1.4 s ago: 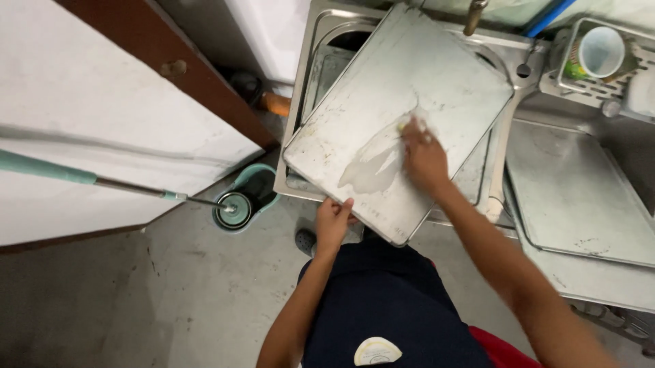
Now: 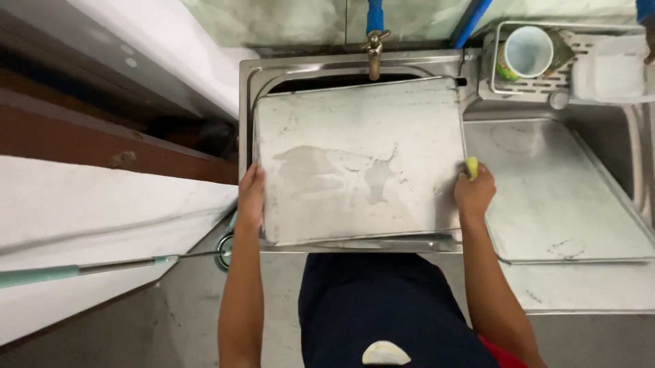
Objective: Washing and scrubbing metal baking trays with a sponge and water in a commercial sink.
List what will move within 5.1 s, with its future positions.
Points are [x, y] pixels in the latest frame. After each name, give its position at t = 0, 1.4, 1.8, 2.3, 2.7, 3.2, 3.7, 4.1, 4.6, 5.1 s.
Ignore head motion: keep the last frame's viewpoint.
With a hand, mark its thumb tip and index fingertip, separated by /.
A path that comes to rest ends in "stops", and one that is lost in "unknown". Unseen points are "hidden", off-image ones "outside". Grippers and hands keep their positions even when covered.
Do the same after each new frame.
yellow sponge: [471, 167] [329, 165] [297, 116] [291, 112] [318, 116] [304, 98] [284, 109] [273, 112] [279, 106] [301, 129]
left hand: [261, 171]/[257, 165] [318, 198]/[281, 169] [315, 200]/[285, 168] [316, 198]/[287, 169] [318, 199]/[288, 168] [318, 200]/[287, 168] [317, 201]/[283, 168] [320, 201]/[280, 173] stops
right hand: [465, 177]/[470, 167] [333, 174]/[326, 169] [300, 123]/[295, 120] [292, 120]/[285, 112] [320, 127]/[316, 121] [307, 107]/[301, 104] [291, 118]/[281, 111] [280, 125]/[273, 119] [287, 121]/[279, 113] [312, 144]/[300, 130]

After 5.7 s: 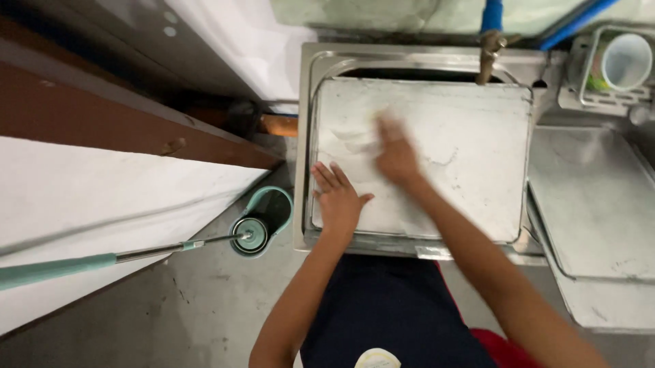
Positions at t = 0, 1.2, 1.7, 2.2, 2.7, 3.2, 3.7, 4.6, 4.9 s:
yellow sponge: [382, 118] [506, 101] [421, 94] [353, 148] [411, 165] [424, 171] [358, 173] [325, 148] [325, 153]
left hand: [372, 199]/[333, 167] [365, 199]/[335, 164] [368, 199]/[337, 165] [359, 200]/[329, 170] [367, 201]/[328, 168] [364, 202]/[325, 168] [318, 192]/[316, 170] [327, 226]/[324, 211] [328, 227]/[324, 212]
right hand: [373, 151]/[380, 118] [470, 116]/[502, 103] [396, 123]/[420, 97] [345, 177]/[361, 145] [395, 192]/[418, 163] [408, 198]/[430, 168] [378, 191]/[363, 177] [336, 170]/[324, 145] [331, 171]/[324, 151]

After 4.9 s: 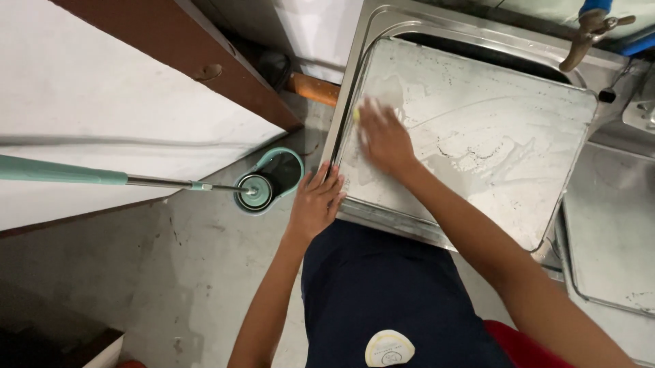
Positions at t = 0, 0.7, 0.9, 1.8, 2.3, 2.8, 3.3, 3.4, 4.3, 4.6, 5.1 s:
yellow sponge: [359, 114] [347, 162] [348, 172] [355, 192] [390, 128] [395, 119] [386, 140] [376, 162] [432, 166] [485, 201] [497, 202]
left hand: [346, 191]/[345, 175] [334, 178]/[339, 168] [347, 149]/[349, 129] [356, 160]/[363, 129] [356, 165]/[364, 128] [356, 166]/[361, 129] [355, 165]/[361, 128] [355, 164]/[362, 128] [368, 167]/[365, 126] [367, 161]/[361, 124] [368, 157]/[361, 122]
right hand: [361, 135]/[359, 111] [354, 175]/[345, 156] [355, 187]/[341, 176] [372, 202]/[361, 195] [400, 145]/[391, 139] [398, 142]/[390, 130] [401, 154]/[390, 135] [390, 170]/[377, 161] [397, 198]/[429, 169] [438, 225]/[473, 199] [439, 211]/[489, 199]

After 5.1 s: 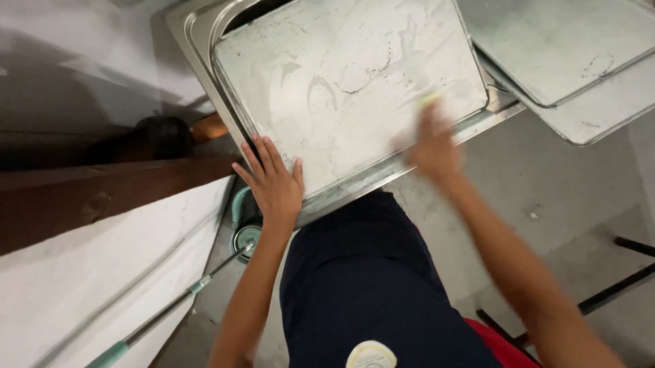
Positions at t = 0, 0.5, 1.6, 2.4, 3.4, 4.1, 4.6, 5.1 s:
yellow sponge: [429, 101] [476, 84] [474, 92] [463, 73] [475, 106] outside [470, 104] outside
left hand: [301, 157]/[267, 136] [299, 158]/[268, 137] [441, 117]/[430, 79] [441, 119]/[431, 77] [425, 103]/[387, 65] [421, 112]/[376, 76] [417, 105]/[370, 69] [420, 108]/[371, 74]
right hand: [393, 148]/[422, 103] [426, 95]/[466, 85] [474, 109]/[471, 100] [469, 87]/[464, 84] [485, 110]/[477, 111] outside [485, 97]/[471, 103] outside

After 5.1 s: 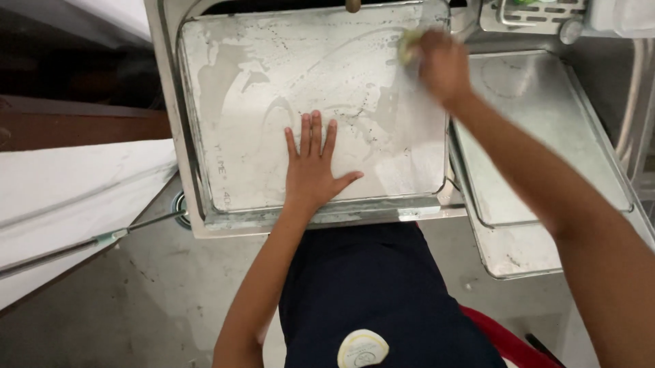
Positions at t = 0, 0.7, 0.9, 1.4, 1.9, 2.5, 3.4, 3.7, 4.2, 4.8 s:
yellow sponge: [408, 46] [405, 175] [402, 191] [392, 30] [384, 166] [364, 29] [340, 79] [339, 55] [333, 199] [307, 88]
left hand: [363, 174]/[330, 121] [365, 173]/[334, 119] [365, 174]/[334, 119] [364, 177]/[335, 122] [357, 163]/[334, 121] [360, 172]/[333, 125] [323, 154]/[315, 123] [314, 152]/[307, 122] [257, 142]/[222, 126] [247, 147]/[214, 128]
right hand: [429, 56]/[413, 53] [420, 180]/[409, 176] [417, 196]/[404, 194] [399, 42]/[396, 34] [397, 173]/[388, 165] [368, 47]/[374, 30] [349, 87]/[346, 77] [352, 70]/[345, 57] [343, 208]/[328, 200] [312, 96]/[316, 84]

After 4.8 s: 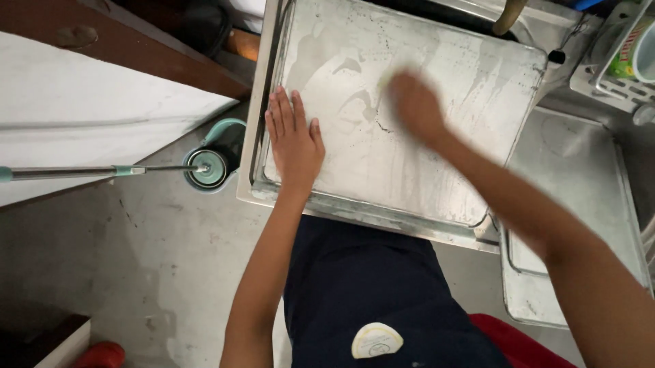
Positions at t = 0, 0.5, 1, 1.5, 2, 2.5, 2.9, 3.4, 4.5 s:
yellow sponge: [388, 83] [352, 144] [369, 62] [326, 175] [355, 41] [314, 146] [347, 8] [292, 184] [284, 143]
left hand: [314, 121]/[292, 92] [317, 121]/[295, 92] [309, 113]/[292, 95] [306, 114]/[295, 98] [294, 112]/[290, 95] [303, 113]/[299, 100] [296, 121]/[295, 100] [310, 114]/[305, 73] [286, 93]/[303, 75]
right hand: [390, 92]/[396, 82] [363, 148]/[356, 142] [375, 74]/[376, 64] [336, 181]/[327, 173] [359, 66]/[353, 47] [326, 153]/[314, 147] [352, 24]/[349, 18] [298, 193]/[291, 187] [294, 156]/[286, 150]

